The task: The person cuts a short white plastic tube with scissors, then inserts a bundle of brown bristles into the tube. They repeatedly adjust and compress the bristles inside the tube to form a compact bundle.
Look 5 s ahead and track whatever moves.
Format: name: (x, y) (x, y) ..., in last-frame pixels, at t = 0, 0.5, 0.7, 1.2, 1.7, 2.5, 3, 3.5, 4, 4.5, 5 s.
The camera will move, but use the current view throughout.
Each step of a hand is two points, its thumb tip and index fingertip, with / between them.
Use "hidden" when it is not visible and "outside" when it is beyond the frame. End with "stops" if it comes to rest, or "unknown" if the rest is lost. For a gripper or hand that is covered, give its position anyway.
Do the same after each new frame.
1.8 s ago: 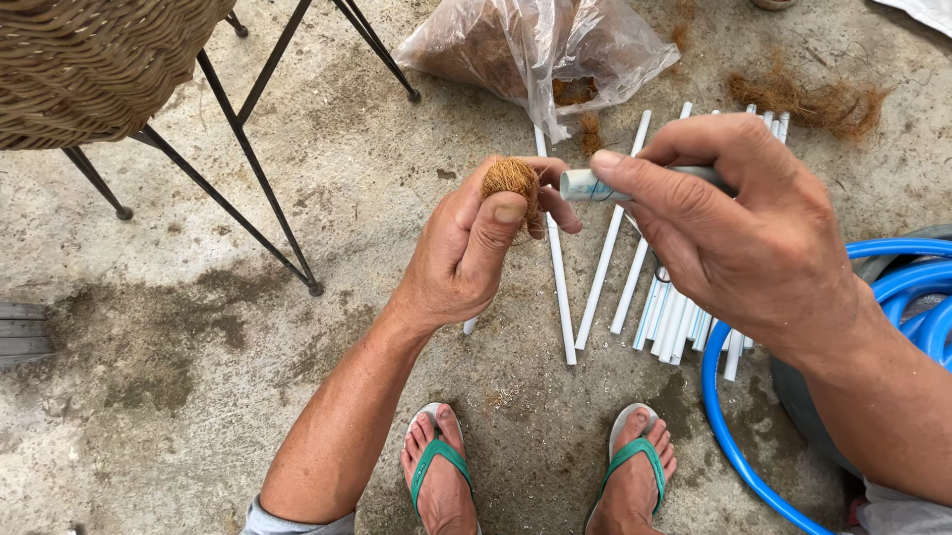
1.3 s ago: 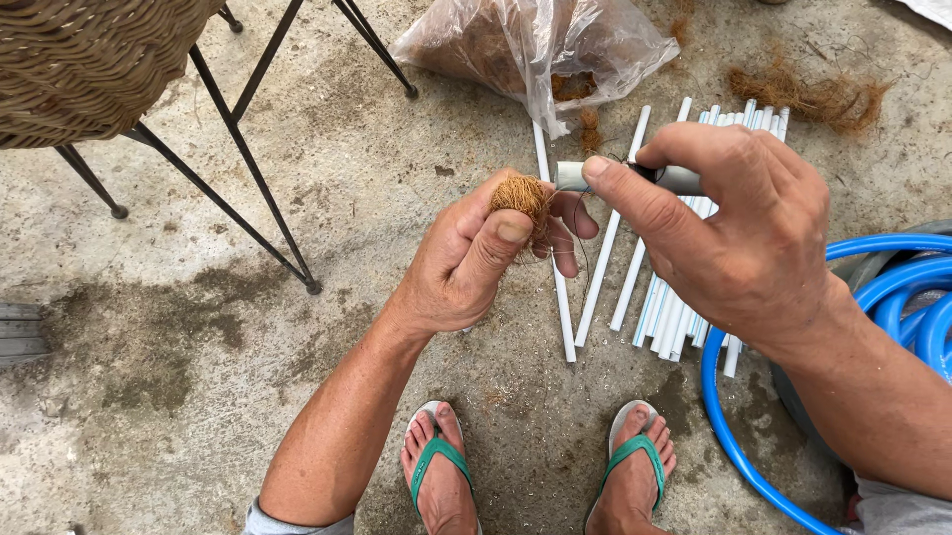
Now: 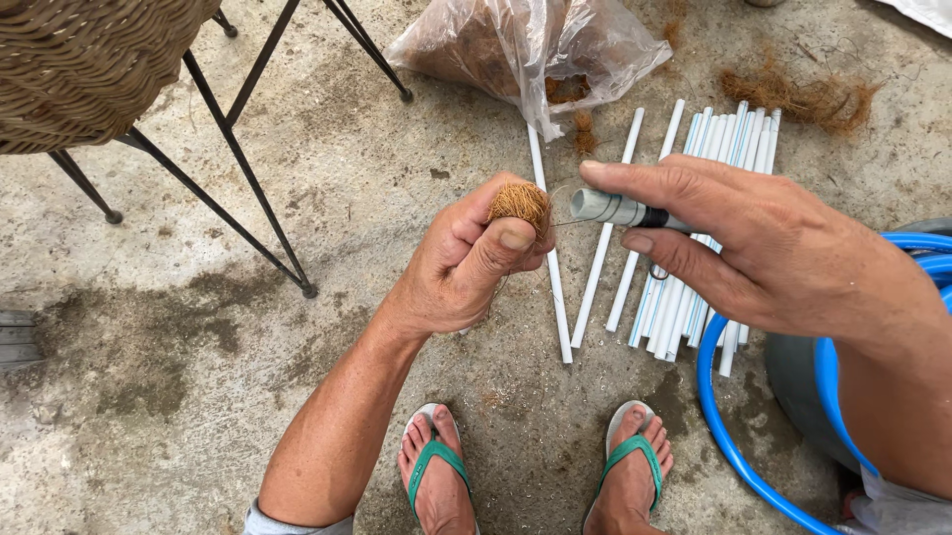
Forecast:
long white tube tipped with brown bristles: (519, 205) (520, 198) (534, 201) (587, 217) (645, 232) (588, 178) (615, 206) (621, 216) stops
short grey pipe spool of black thread: (640, 213) (635, 233) (679, 267) (722, 216) (836, 201) (751, 400) (754, 217) (773, 208) (767, 341) (719, 382) (692, 312)
left hand: (517, 232)/(544, 226) (525, 226)/(548, 218) (537, 228)/(559, 218) (606, 250)/(627, 234) (662, 265)/(657, 256) (599, 203)/(594, 217) (624, 231)/(638, 240) (631, 245)/(631, 256) (627, 238)/(621, 252) (627, 239)/(621, 257) (628, 243)/(629, 260)
right hand: (634, 257)/(592, 169) (650, 264)/(616, 200) (685, 307)/(632, 206) (701, 268)/(679, 201) (787, 228)/(772, 194) (726, 432)/(703, 403) (702, 241)/(689, 211) (717, 226)/(710, 206) (737, 377)/(712, 336) (682, 415)/(646, 381) (695, 307)/(653, 266)

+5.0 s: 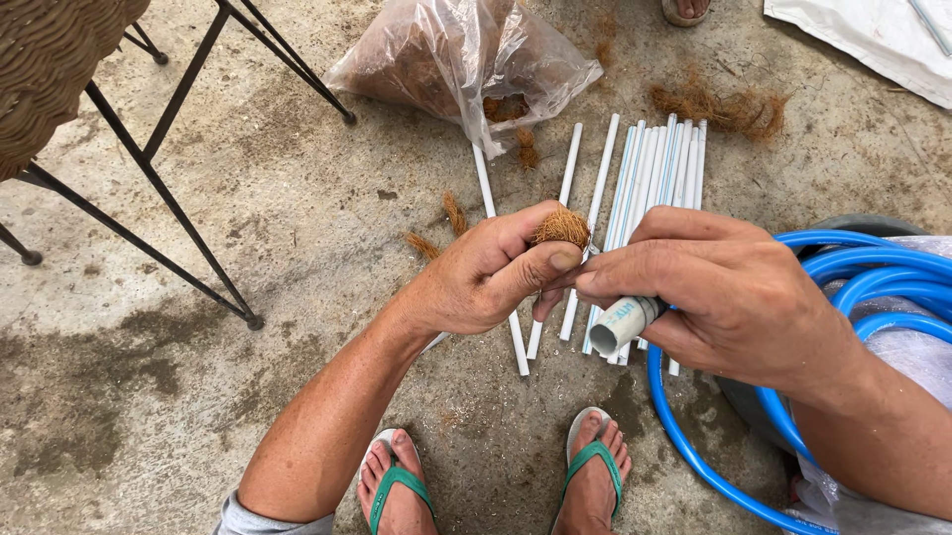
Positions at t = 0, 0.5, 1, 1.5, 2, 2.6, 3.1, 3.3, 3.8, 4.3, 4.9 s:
long white tube tipped with brown bristles: (561, 229) (562, 233) (568, 239) (580, 226) (551, 287) (543, 342) (557, 360) (548, 354) (488, 289) (460, 268) (487, 299)
short grey pipe spool of black thread: (631, 317) (632, 320) (653, 310) (678, 267) (647, 290) (574, 312) (543, 315) (540, 293) (551, 263) (546, 311) (512, 384)
left hand: (569, 256)/(572, 272) (567, 256)/(577, 272) (578, 266)/(589, 271) (598, 254)/(598, 249) (560, 311)/(564, 319) (561, 366)/(560, 362) (561, 387)/(555, 377) (558, 382)/(534, 383) (505, 309)/(507, 315) (473, 285)/(465, 311) (496, 320)/(470, 314)
right hand: (634, 312)/(592, 276) (634, 288)/(594, 263) (604, 287)/(610, 261) (618, 260)/(622, 239) (598, 318)/(592, 292) (567, 351)/(554, 332) (539, 356)/(529, 327) (525, 328)/(515, 305) (533, 281)/(533, 287) (528, 329)/(530, 315) (528, 399)/(524, 366)

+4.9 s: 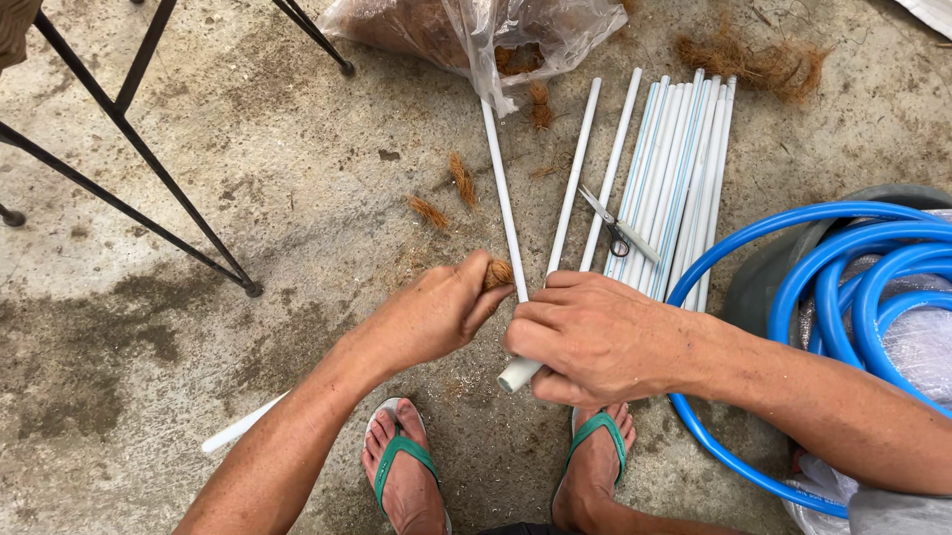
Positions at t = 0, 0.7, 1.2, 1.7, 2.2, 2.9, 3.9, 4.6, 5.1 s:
long white tube tipped with brown bristles: (497, 273) (545, 352) (506, 286) (463, 250) (472, 260) (528, 303) (557, 321) (561, 287) (574, 250)
short grey pipe spool of black thread: (522, 370) (556, 284) (576, 254) (575, 311) (568, 369) (561, 406) (626, 291) (603, 244) (674, 244)
left hand: (506, 296)/(479, 289) (549, 379)/(515, 350) (522, 313)/(513, 309) (482, 270)/(477, 277) (490, 282)/(476, 283) (528, 320)/(500, 308) (550, 336)/(521, 330) (575, 311)/(547, 295) (593, 264)/(577, 233)
right hand: (538, 385)/(536, 352) (540, 321)/(552, 308) (545, 277)/(559, 287) (529, 329)/(559, 313) (541, 355)/(578, 348) (572, 378)/(591, 367) (581, 295)/(618, 277) (579, 266)/(598, 275) (642, 261)/(643, 270)

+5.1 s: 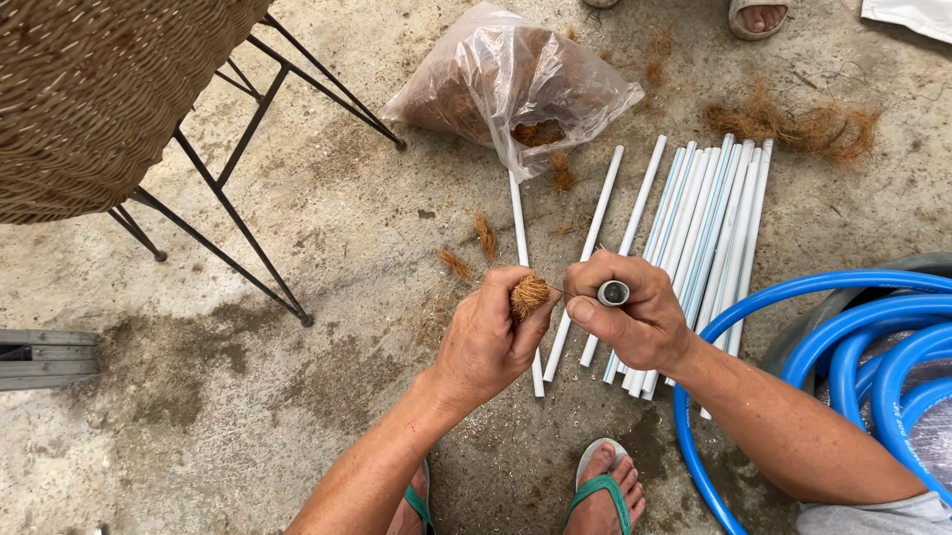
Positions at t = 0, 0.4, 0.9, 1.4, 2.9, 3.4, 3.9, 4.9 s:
long white tube tipped with brown bristles: (528, 294) (504, 295) (506, 284) (517, 286) (541, 325) (482, 299) (484, 279) (531, 296)
short grey pipe spool of black thread: (613, 293) (602, 349) (591, 357) (540, 403) (551, 251) (545, 259) (552, 328) (605, 295)
left hand: (550, 308)/(526, 280) (529, 298)/(501, 275) (532, 287)/(504, 263) (535, 298)/(512, 263) (556, 348)/(543, 322) (496, 318)/(491, 284) (493, 300)/(490, 267) (532, 337)/(520, 260)
right hand: (579, 306)/(587, 316) (545, 328)/(589, 338) (532, 330)/(574, 350) (501, 370)/(550, 376) (513, 253)/(539, 295) (532, 275)/(528, 281) (505, 317)/(548, 326) (551, 306)/(535, 274)

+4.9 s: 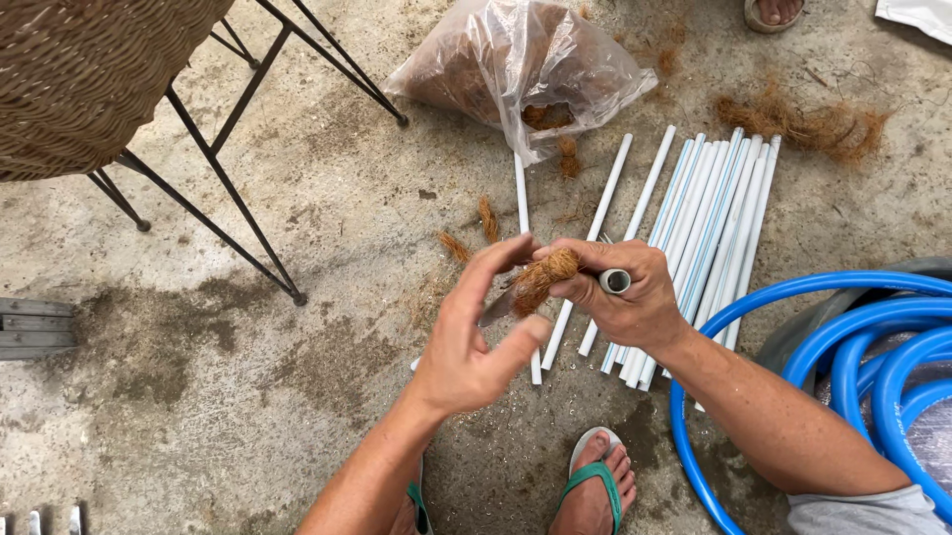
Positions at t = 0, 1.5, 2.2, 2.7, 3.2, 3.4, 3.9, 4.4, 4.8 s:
long white tube tipped with brown bristles: (538, 279) (554, 264) (532, 265) (529, 258) (548, 279) (551, 280) (551, 275) (548, 246) (508, 239)
short grey pipe spool of black thread: (614, 281) (609, 282) (591, 286) (615, 276) (636, 305) (637, 315) (628, 328) (645, 312) (569, 351)
left hand: (539, 321)/(529, 241) (540, 291)/(532, 267) (528, 299)/(517, 274) (498, 271)/(506, 265) (519, 289)/(526, 279) (523, 294)/(530, 284) (541, 312)/(535, 281) (519, 263)/(525, 259) (503, 260)/(495, 252)
right hand: (557, 291)/(542, 257) (552, 289)/(540, 257) (534, 289)/(524, 255) (561, 274)/(539, 242) (566, 301)/(563, 281) (564, 300)/(565, 276) (559, 298)/(565, 280) (594, 299)/(601, 295) (527, 329)/(585, 339)

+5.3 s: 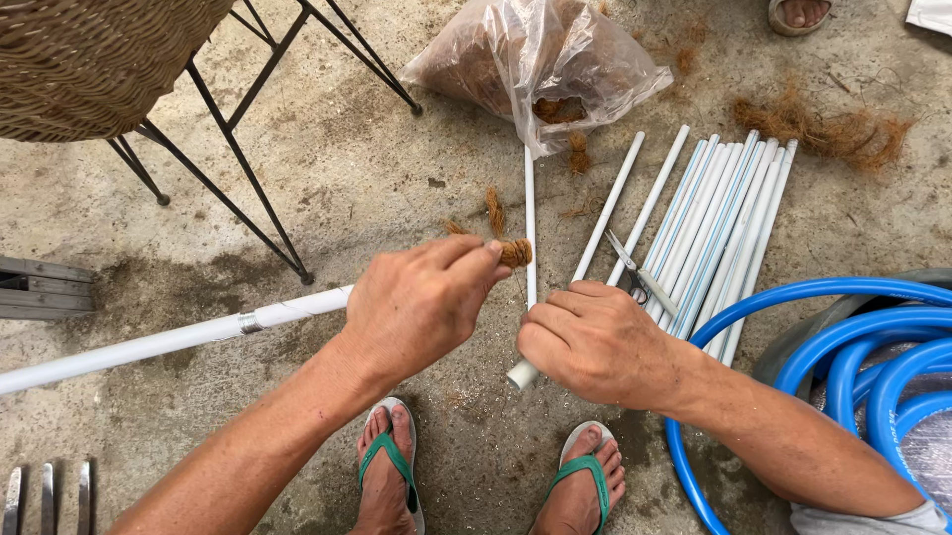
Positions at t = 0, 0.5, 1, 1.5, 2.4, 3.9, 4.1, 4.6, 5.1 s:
long white tube tipped with brown bristles: (510, 254) (548, 343) (581, 366) (520, 270) (537, 306) (557, 277) (542, 262) (541, 274) (566, 324)
short grey pipe spool of black thread: (525, 373) (604, 369) (622, 295) (602, 318) (544, 397) (607, 288) (585, 330) (557, 381) (604, 369)
left hand: (501, 271)/(492, 261) (517, 362)/(528, 340) (557, 391)/(554, 367) (501, 269)/(505, 276) (529, 318)/(519, 320) (544, 289)/(538, 287) (526, 268)/(521, 260) (530, 291)/(523, 293) (560, 344)/(543, 340)
right hand: (521, 339)/(542, 342) (560, 352)/(596, 340) (584, 343)/(618, 326) (561, 331)/(579, 344) (556, 371)/(579, 366) (574, 301)/(588, 318) (543, 335)/(569, 348) (554, 359)/(572, 357) (589, 351)/(606, 340)

